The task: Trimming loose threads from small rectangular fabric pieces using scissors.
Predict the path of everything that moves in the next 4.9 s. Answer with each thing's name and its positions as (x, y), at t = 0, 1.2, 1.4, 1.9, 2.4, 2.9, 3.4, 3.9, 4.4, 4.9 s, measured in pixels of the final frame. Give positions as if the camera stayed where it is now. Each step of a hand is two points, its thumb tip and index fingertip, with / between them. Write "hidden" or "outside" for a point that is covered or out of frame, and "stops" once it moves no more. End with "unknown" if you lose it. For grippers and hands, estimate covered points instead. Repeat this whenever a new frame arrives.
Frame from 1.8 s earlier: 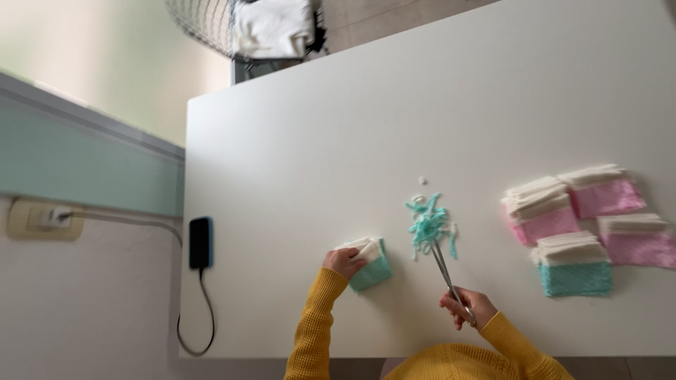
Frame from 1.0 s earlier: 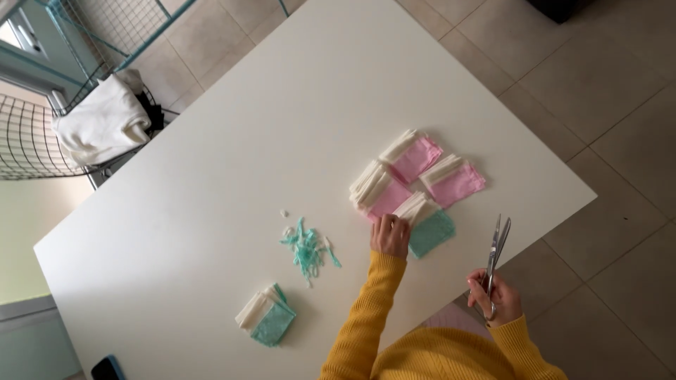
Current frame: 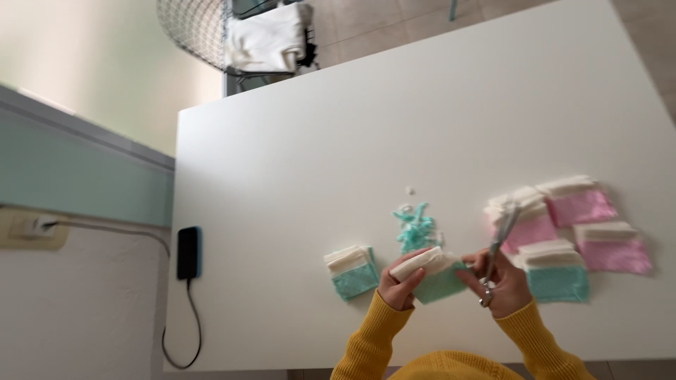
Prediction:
metal scissors: (493, 256) (456, 311) (449, 307) (445, 302) (446, 301) (448, 302) (449, 305) (445, 296) (446, 295) (445, 289)
teal and white fabric piece: (433, 275) (399, 261) (401, 266) (398, 267) (398, 270) (398, 269) (400, 272) (405, 275) (406, 275) (410, 279)
left hand: (423, 270)/(428, 248) (381, 264)/(385, 263) (384, 269)/(389, 267) (384, 272)/(388, 273) (380, 269)/(387, 266) (380, 268)/(386, 264) (382, 267)/(388, 264) (387, 273)/(393, 270) (389, 270)/(392, 274) (395, 275)/(398, 280)
right hand: (460, 276)/(475, 273) (446, 343)/(447, 319) (437, 336)/(441, 312) (432, 332)/(439, 308) (436, 330)/(438, 309) (438, 331)/(445, 315) (438, 334)/(449, 323) (433, 328)/(441, 315) (432, 324)/(444, 319) (433, 314)/(442, 311)

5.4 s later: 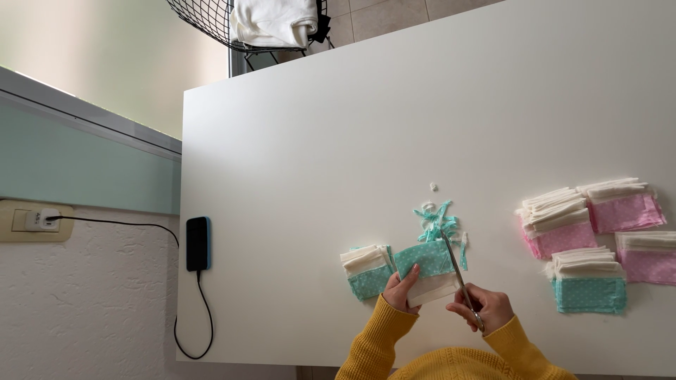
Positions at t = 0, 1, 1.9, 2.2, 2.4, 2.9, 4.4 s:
metal scissors: (461, 280) (467, 272) (457, 299) (458, 300) (459, 303) (455, 295) (462, 279)
teal and white fabric piece: (427, 271) (402, 259) (406, 258) (406, 258) (406, 259) (407, 259) (431, 267)
left hand: (413, 266)/(417, 275) (391, 253)/(400, 255) (397, 251)/(402, 255) (396, 252)/(402, 254) (398, 252)/(404, 256) (401, 253)/(408, 261) (423, 262)/(428, 264)
right hand: (447, 305)/(458, 307) (453, 297)/(454, 284) (446, 326)/(451, 312) (446, 326)/(457, 319) (446, 325)/(457, 322) (445, 322)/(454, 314) (446, 300)/(461, 300)

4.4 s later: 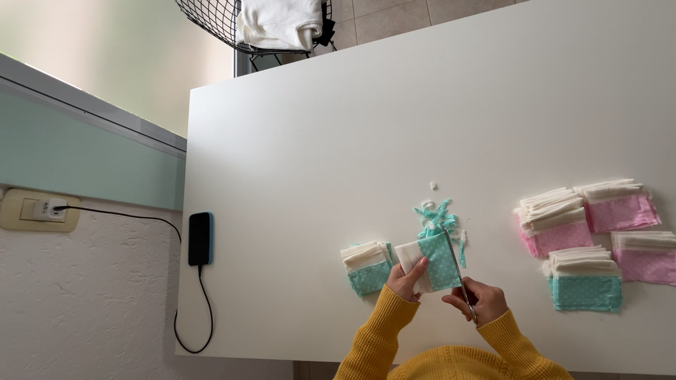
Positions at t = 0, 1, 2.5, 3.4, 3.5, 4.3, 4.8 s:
metal scissors: (459, 277) (578, 264) (511, 286) (500, 289) (486, 308) (473, 300) (472, 300)
teal and white fabric piece: (429, 264) (358, 252) (329, 267) stops
teal and white fabric piece: (585, 284) (563, 269) (534, 286) (420, 271) (414, 264) (418, 260) (420, 261)
left hand: (421, 260)/(426, 262) (390, 265)/(382, 238) (492, 321)/(493, 269) (407, 260)/(419, 248) (403, 254)/(414, 243) (407, 253)/(418, 246) (410, 255)/(422, 246)
right hand: (444, 298)/(458, 298) (566, 272)/(579, 258) (528, 291)/(529, 281) (480, 311)/(486, 305) (473, 342)/(480, 322) (462, 330)/(471, 319) (461, 332)/(469, 319)

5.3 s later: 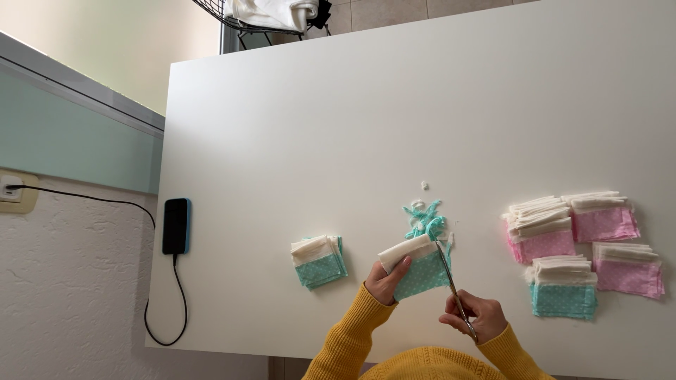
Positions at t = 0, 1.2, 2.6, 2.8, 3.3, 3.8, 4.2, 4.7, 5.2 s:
metal scissors: (453, 289) (452, 264) (449, 301) (450, 299) (447, 300) (445, 289) (443, 286) (445, 282) (441, 273)
left hand: (405, 260)/(414, 252) (401, 257)/(410, 245) (389, 259)/(399, 250) (389, 259)/(398, 251) (391, 261)/(399, 253) (391, 265)/(401, 259) (392, 265)/(401, 258) (399, 268)/(408, 265) (403, 264)/(411, 263)
right hand: (441, 318)/(451, 311) (434, 283)/(439, 273) (435, 328)/(442, 313) (435, 326)/(446, 317) (435, 328)/(445, 324) (430, 319)/(437, 307) (427, 313)/(437, 307) (430, 304)/(436, 291) (425, 295)/(436, 297)

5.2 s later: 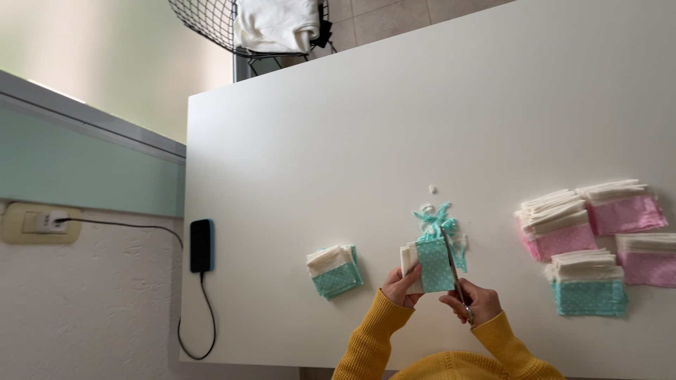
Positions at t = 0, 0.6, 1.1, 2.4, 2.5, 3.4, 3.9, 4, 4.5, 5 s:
metal scissors: (455, 274) (520, 281) (552, 249) (478, 307) (478, 309) (478, 309) (477, 304) (473, 297) (468, 292) (467, 286)
teal and white fabric piece: (428, 266) (338, 263) (334, 275) stops
teal and white fabric piece: (589, 288) (589, 288) (562, 276) (425, 271) (426, 271) (428, 274) (432, 277) (434, 278) (431, 275) (429, 273)
left hand: (415, 267)/(424, 266) (326, 254)/(321, 246) (403, 261)/(403, 244) (408, 256)/(421, 250) (408, 258)/(422, 250) (409, 258)/(423, 253) (415, 263)/(426, 254) (416, 265)/(428, 257) (415, 264)/(429, 258) (413, 260)/(425, 254)
right hand: (440, 297)/(452, 300) (516, 289)/(514, 280) (559, 256)/(563, 246) (467, 342)/(471, 324) (467, 341)/(469, 321) (467, 339)/(480, 332) (463, 334)/(472, 320) (460, 330)/(469, 315) (455, 321)/(469, 317) (456, 316)/(461, 309)

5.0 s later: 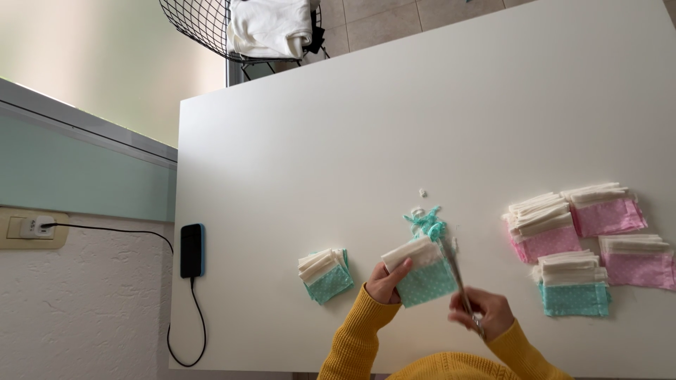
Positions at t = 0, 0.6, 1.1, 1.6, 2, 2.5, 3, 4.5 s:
metal scissors: (461, 285) (427, 258) (480, 294) (457, 305) (457, 304) (460, 304) (455, 290) (465, 286)
teal and white fabric piece: (420, 271) (424, 253) (407, 262) (409, 257) (408, 256) (410, 257) (415, 265) (351, 272)
left hand: (406, 260)/(418, 253) (391, 260)/(422, 254) (394, 263)/(404, 252) (394, 258)/(405, 251) (393, 257)/(403, 248) (393, 258)/(407, 249) (397, 264)/(412, 257) (350, 265)/(353, 257)
right hand: (450, 315)/(455, 308) (433, 264)/(427, 252) (458, 322)/(461, 299) (443, 330)/(450, 315) (443, 329)/(453, 317) (443, 329)/(458, 323) (441, 316)/(451, 307) (452, 304)/(463, 307)

